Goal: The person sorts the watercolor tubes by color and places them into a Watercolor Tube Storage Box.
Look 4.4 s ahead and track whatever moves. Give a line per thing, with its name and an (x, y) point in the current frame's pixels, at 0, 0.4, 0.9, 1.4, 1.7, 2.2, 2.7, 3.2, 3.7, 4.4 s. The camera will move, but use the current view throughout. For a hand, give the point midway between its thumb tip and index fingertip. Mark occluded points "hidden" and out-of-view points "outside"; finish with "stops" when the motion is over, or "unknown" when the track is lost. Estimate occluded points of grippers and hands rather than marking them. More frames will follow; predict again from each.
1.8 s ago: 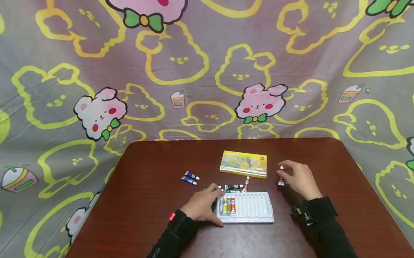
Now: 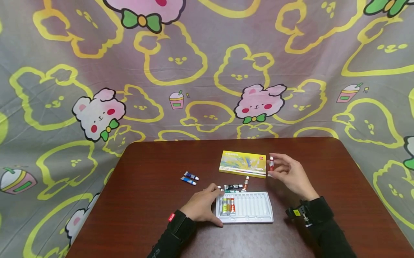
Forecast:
red paint tube: (271, 164) (238, 195) (235, 203) (236, 204) (236, 204) (236, 205) (241, 207) stops
left hand: (216, 205) (217, 205) (216, 205) (216, 205) (217, 205) (216, 205) (216, 205) (217, 205) (218, 205) (211, 191)
right hand: (258, 163) (227, 191) (224, 201) (223, 202) (224, 201) (224, 202) (230, 201) (236, 203) (239, 205) (242, 206)

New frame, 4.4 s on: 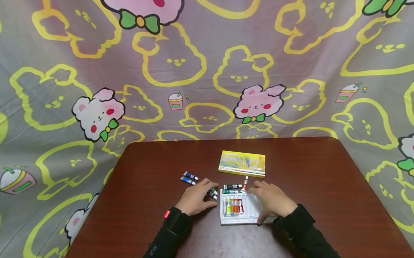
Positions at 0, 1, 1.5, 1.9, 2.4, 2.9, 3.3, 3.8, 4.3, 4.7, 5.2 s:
purple paint tube: (213, 196) (205, 193) (204, 194) (207, 194) (208, 192) (209, 182) (212, 183) (214, 186) (216, 187) (228, 195) (233, 198)
white plastic paint tube tray: (248, 209) (249, 209) (249, 209) (249, 209) (249, 209) (249, 209) (249, 209) (249, 209) (246, 207) (241, 206) (238, 204)
left hand: (210, 191) (197, 188) (196, 186) (196, 190) (197, 187) (202, 181) (207, 180) (208, 183) (211, 185) (222, 192) (226, 194)
right hand: (241, 205) (241, 206) (241, 206) (241, 206) (241, 206) (241, 206) (241, 206) (241, 206) (239, 204) (235, 202) (233, 200)

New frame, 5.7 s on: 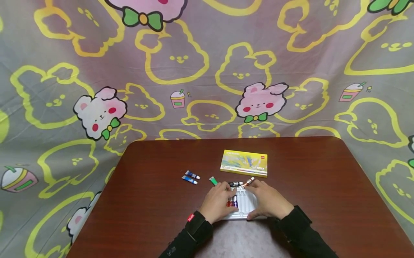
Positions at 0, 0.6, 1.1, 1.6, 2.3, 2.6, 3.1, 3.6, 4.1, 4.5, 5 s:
light blue paint tube: (190, 180) (190, 180) (190, 180) (190, 180) (192, 183) (197, 178) (199, 169) (203, 170) stops
left hand: (228, 196) (227, 197) (228, 197) (203, 178) (185, 180) (190, 176) (195, 165) (198, 169) stops

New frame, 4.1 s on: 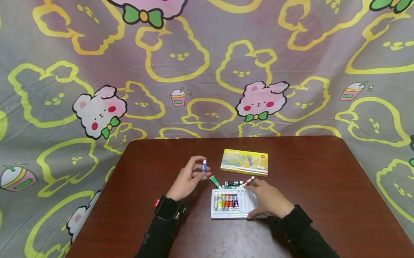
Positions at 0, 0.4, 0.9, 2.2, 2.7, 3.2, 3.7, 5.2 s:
light blue paint tube: (204, 166) (203, 166) (204, 168) (238, 200) stops
dark blue paint tube: (192, 174) (192, 174) (192, 174) (192, 174) (192, 174) (192, 174) (194, 175) (207, 174)
left hand: (197, 165) (198, 164) (198, 166) (232, 196) (231, 196) (229, 192) (187, 174) (201, 170)

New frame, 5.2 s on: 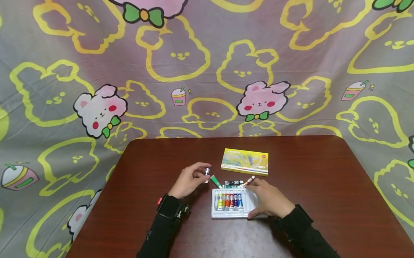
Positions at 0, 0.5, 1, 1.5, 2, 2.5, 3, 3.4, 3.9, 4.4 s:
dark blue paint tube: (207, 174) (209, 177) (238, 193) (245, 199) (243, 200) stops
left hand: (202, 170) (205, 173) (233, 192) (239, 197) (237, 198) (236, 202) (235, 200) (229, 192) (217, 200) (214, 202)

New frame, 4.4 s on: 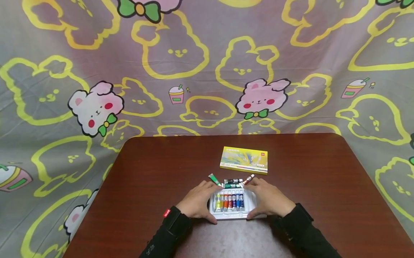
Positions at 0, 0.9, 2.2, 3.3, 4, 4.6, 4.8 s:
black paint tube: (233, 181) (233, 181) (233, 181) (232, 181) (242, 168) (271, 158) (271, 159)
right hand: (234, 199) (243, 186) (242, 189) (224, 180) (233, 168) (259, 158) (259, 158)

